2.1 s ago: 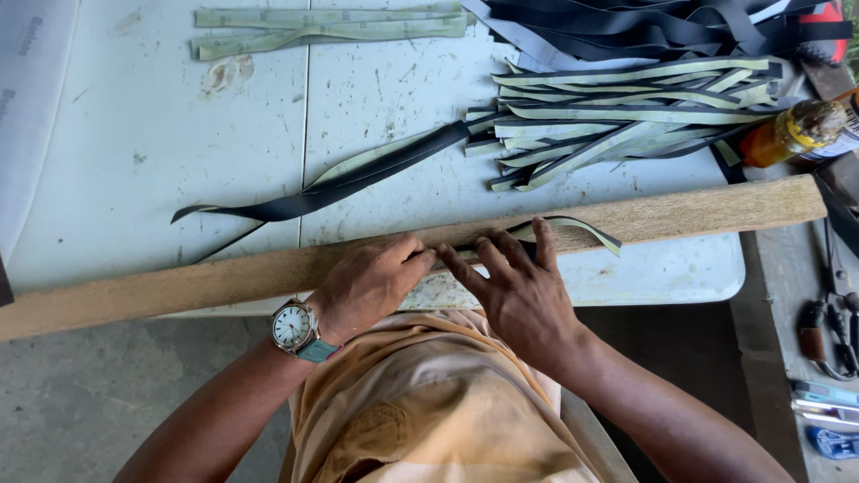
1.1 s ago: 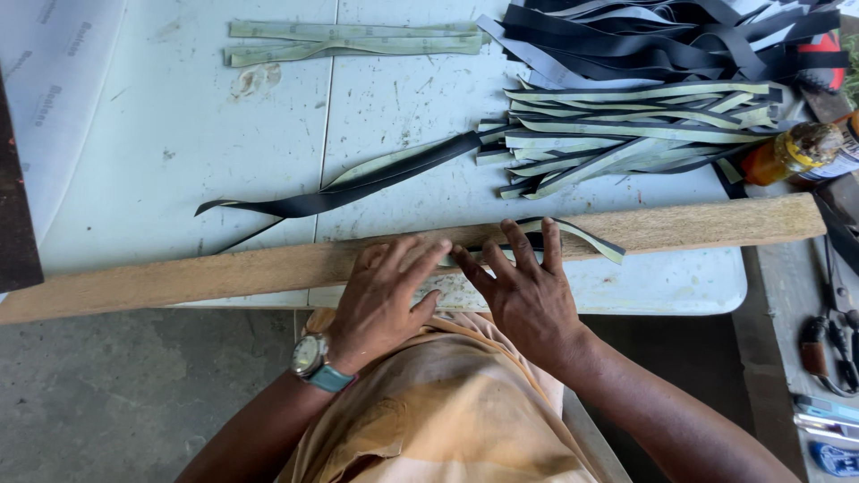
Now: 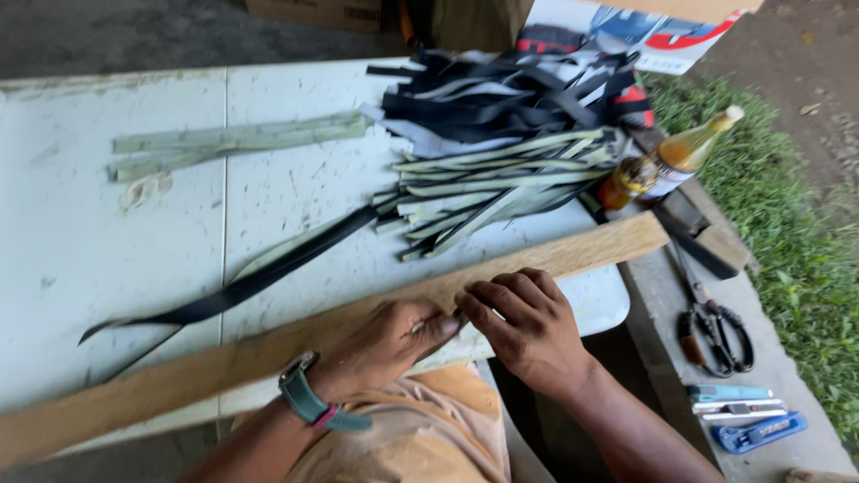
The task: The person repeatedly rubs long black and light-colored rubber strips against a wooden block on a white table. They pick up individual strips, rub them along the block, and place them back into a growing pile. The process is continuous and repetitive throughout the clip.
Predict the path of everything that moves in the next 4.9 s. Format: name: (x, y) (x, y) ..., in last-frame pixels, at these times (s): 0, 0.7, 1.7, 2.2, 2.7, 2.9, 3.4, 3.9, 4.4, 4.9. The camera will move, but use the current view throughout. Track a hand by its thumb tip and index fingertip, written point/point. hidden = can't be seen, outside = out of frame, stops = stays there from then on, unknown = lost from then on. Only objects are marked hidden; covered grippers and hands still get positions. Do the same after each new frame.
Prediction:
black and pale green folded rubber strip: (458, 317) (490, 174) stops
black and pale green rubber strip: (248, 286) (248, 286) (272, 252) (185, 276) (39, 316) (259, 283) (351, 266) (425, 297) (438, 305) (409, 296)
black and pale green rubber strip: (268, 272) hidden hidden (276, 247) (300, 255) (319, 225) stops
black and pale green rubber strip: (266, 258) hidden hidden (267, 244) (260, 272) (267, 263) (285, 241) (301, 220) stops
left hand: (448, 322)/(443, 329) (356, 225)/(336, 196) (315, 247)/(306, 229) unknown
right hand: (487, 318)/(464, 295) (582, 128)/(548, 95) (322, 234)/(308, 216) (351, 231)/(344, 213) (360, 233)/(340, 165) (314, 268)/(319, 152) (365, 263)/(335, 229) (538, 259)/(529, 252) (564, 269)/(569, 257) (562, 285)/(560, 262)

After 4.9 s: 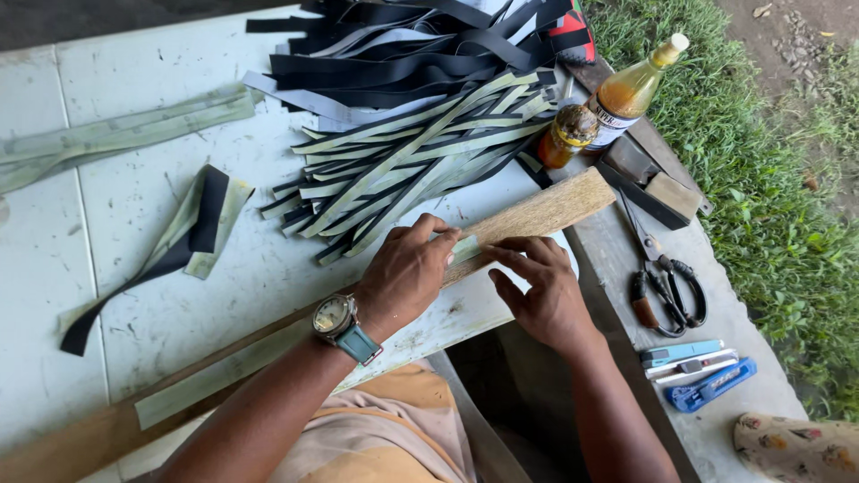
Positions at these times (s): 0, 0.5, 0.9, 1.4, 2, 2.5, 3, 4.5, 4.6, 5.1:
black and pale green rubber strip: (289, 339) (290, 337) (288, 337) (280, 342) (282, 344) (255, 357) (269, 342) (327, 326) stops
left hand: (449, 256)/(460, 232) (438, 264)/(462, 241) (438, 267)/(451, 251) (425, 270)/(431, 261) (422, 275)/(420, 270) (398, 289)/(403, 281) (373, 308)/(378, 301) (301, 350)/(311, 327) (295, 354)/(308, 327) (296, 360)/(306, 334)
right hand: (495, 274)/(490, 249) (487, 278)/(480, 254) (482, 283)/(476, 253) (483, 283)/(467, 239) (478, 289)/(451, 243) (467, 297)/(439, 252) (451, 308)/(415, 265) (388, 340)/(341, 307) (383, 339)/(334, 310) (492, 267)/(480, 252)

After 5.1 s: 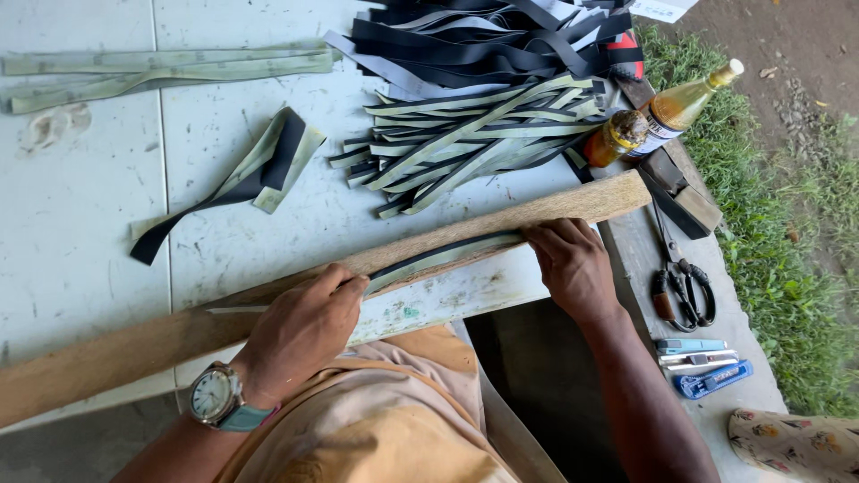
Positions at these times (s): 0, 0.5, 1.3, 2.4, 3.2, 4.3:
black and pale green rubber strip: (376, 279) (479, 242) (465, 248) (429, 259) (409, 263) (400, 268)
left hand: (350, 305)/(361, 282) (461, 245)/(468, 243) (445, 254)/(446, 257) (396, 275)/(411, 258) (382, 280)/(395, 264) (348, 306)/(361, 284)
right hand: (533, 245)/(524, 229) (621, 224)/(619, 189) (506, 280)/(481, 233) (473, 289)/(443, 242) (456, 289)/(425, 248) (423, 312)/(383, 272)

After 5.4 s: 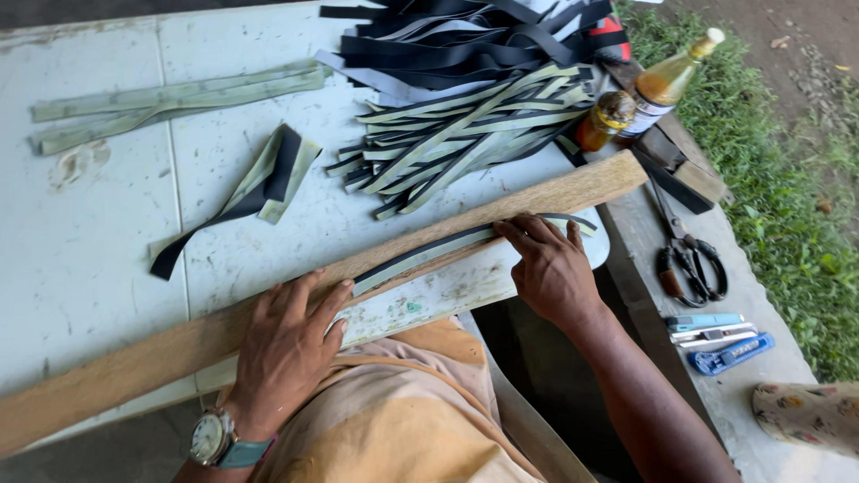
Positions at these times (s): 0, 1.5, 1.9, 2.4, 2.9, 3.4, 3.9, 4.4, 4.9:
black and pale green rubber strip: (409, 259) (353, 260) (357, 265) (402, 255) (369, 282) (351, 305) (418, 321) (385, 367) (434, 404)
left hand: (344, 327)/(346, 282) (448, 279)/(437, 227) (448, 273)/(438, 231) (367, 307)/(357, 263) (274, 364)/(261, 316) (491, 236)/(489, 218) (507, 239)/(496, 237) (465, 281)/(457, 270) (465, 306)/(464, 319)
right hand: (525, 264)/(503, 224) (467, 270)/(451, 225) (483, 266)/(459, 223) (527, 258)/(502, 215) (526, 233)/(515, 204) (517, 234)/(525, 226) (515, 234)/(522, 227) (471, 253)/(464, 259) (514, 208)/(512, 215)

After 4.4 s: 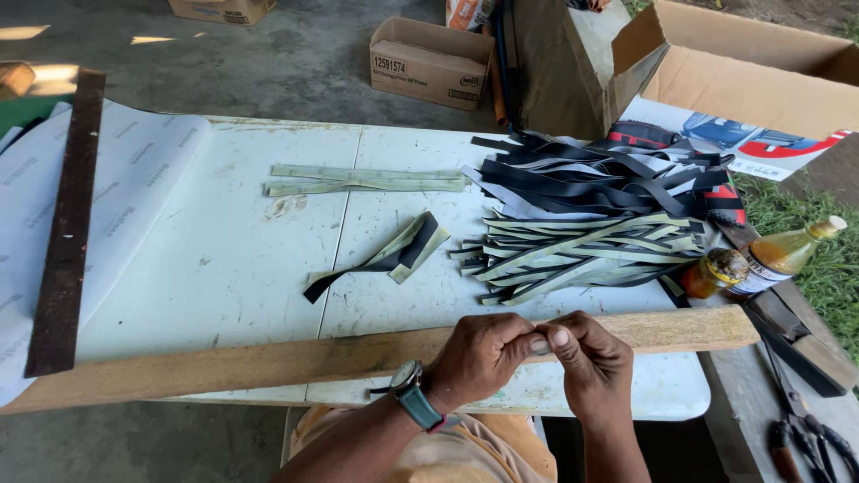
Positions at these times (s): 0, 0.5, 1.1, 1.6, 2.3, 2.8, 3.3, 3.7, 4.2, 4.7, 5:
black and pale green rubber strip: (490, 360) (516, 397) (618, 363) (532, 253) (557, 242) stops
black and pale green rubber strip: (387, 260) (387, 260) (387, 260) (387, 260) (410, 252) (415, 276) (427, 298) (626, 342) (550, 348) (468, 333) (437, 340)
black and pale green rubber strip: (392, 246) (392, 246) (392, 246) (392, 246) (430, 243) (444, 269) (391, 261) (278, 277) (289, 276) stops
left hand: (547, 343)/(540, 335) (542, 364)/(537, 382) (531, 433)/(536, 441) (409, 310)/(412, 302) (423, 245)/(416, 235) (334, 222)/(327, 202) (359, 229)/(362, 226) (254, 252)/(235, 228) (492, 394)/(500, 357) (364, 359)/(361, 358) (340, 345)/(325, 322)
right hand: (554, 327)/(547, 332) (599, 297)/(596, 304) (805, 205)/(781, 218) (694, 191)/(696, 186) (486, 253)/(486, 235) (466, 260)/(456, 250) (467, 296)/(472, 293) (706, 351)/(699, 331) (565, 350)/(559, 306) (614, 309)/(616, 302) (571, 326)/(578, 315)

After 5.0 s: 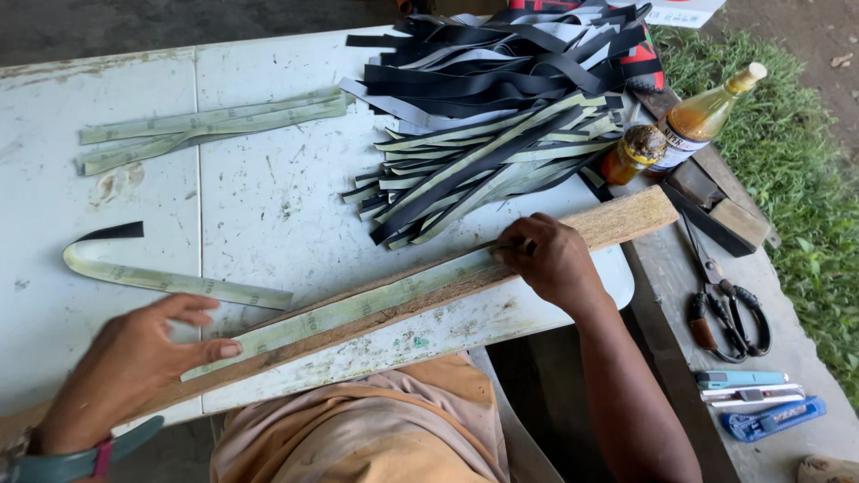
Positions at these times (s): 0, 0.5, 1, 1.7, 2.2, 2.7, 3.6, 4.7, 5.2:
black and pale green rubber strip: (349, 311) (353, 298) (363, 287) (358, 293) (345, 301) (328, 310) (315, 312) (393, 294) (474, 256)
left hand: (236, 344)/(213, 319) (495, 251)/(502, 233) (484, 261)/(503, 242) (478, 267)/(481, 262) (465, 270)/(467, 269) (453, 279)/(458, 272) (414, 296)/(423, 288) (381, 309)/(397, 292) (489, 266)/(500, 257)
right hand: (500, 256)/(507, 241) (522, 255)/(529, 227) (521, 280)/(519, 256) (508, 291)/(512, 244) (506, 288)/(501, 246) (504, 296)/(490, 250) (481, 314)/(453, 267) (534, 271)/(520, 258) (583, 266)/(575, 223)

